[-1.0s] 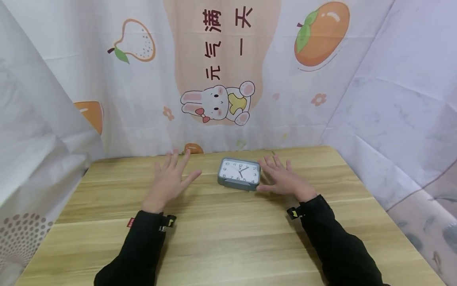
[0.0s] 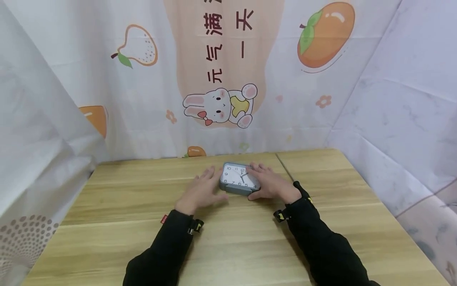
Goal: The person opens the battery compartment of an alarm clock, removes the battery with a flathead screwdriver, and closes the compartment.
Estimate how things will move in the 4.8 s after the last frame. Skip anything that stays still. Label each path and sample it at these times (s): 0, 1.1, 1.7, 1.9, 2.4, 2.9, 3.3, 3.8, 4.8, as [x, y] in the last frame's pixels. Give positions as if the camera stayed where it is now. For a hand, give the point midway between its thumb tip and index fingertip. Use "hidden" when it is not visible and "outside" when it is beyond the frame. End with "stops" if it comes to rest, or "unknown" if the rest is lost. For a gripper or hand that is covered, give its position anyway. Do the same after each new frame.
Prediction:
gray rectangular alarm clock: [240, 179] [234, 189] [235, 191] [234, 192] [232, 194] stops
left hand: [230, 182] [229, 192] [229, 193] [228, 195] [227, 198] stops
right hand: [250, 182] [242, 193] [242, 194] [242, 195] [240, 197] stops

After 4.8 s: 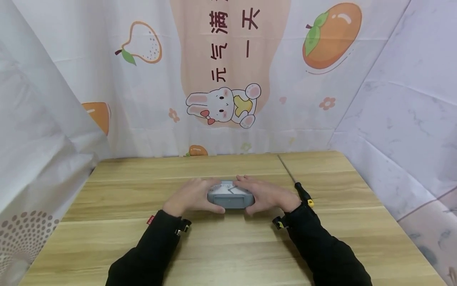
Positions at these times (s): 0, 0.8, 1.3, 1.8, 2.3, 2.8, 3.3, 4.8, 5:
left hand: [227, 197] [227, 199] [227, 193] [226, 184] [225, 182] [223, 177] [224, 184] [227, 196] [227, 198]
right hand: [244, 197] [243, 194] [241, 192] [240, 189] [239, 187] [240, 186] [240, 188] [243, 198] [242, 198]

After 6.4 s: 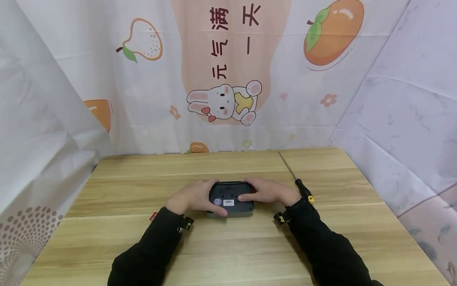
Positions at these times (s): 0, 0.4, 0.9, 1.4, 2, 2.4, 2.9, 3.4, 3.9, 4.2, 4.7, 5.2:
left hand: [228, 198] [230, 195] [234, 199] [235, 200] [236, 200] [236, 199] [236, 199] [236, 200] [237, 200] [236, 200] [236, 202] [235, 205]

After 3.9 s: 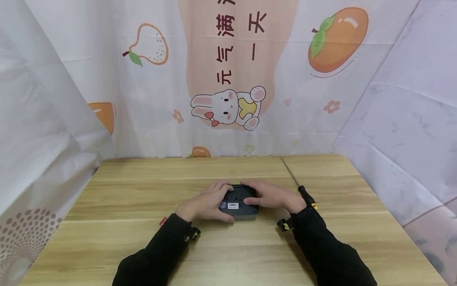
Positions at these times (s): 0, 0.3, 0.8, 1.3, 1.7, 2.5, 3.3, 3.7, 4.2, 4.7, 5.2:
left hand: [239, 205] [239, 206] [238, 208] [238, 210] [237, 203] [235, 202] [238, 204] [238, 202] [238, 198] [238, 197] [238, 194]

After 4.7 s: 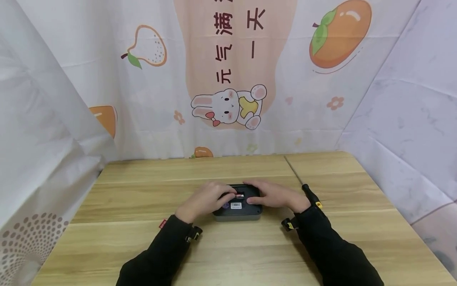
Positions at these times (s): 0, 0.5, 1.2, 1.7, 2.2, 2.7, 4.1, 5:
small black battery cover: [236, 195] [235, 192] [230, 188] [207, 195] [193, 190] [193, 190] [188, 189] [189, 190]
left hand: [240, 197] [240, 194] [235, 186] [221, 186] [205, 182] [204, 190] [198, 193] [199, 191]

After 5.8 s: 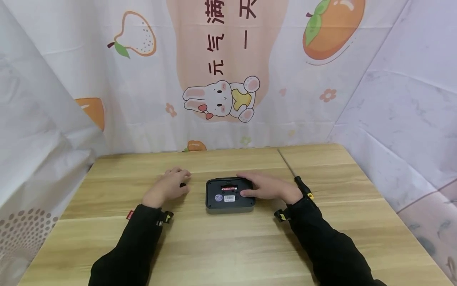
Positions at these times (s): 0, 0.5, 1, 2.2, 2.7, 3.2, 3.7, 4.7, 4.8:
black and yellow screwdriver: [296, 176] [296, 176] [295, 176] [282, 171] [277, 168] [269, 161] [278, 158] stops
left hand: [195, 181] [222, 185] [226, 196] stops
right hand: [243, 184] [276, 172] [295, 179] [285, 177] [284, 171] [280, 156] [286, 147] [291, 149] [292, 148]

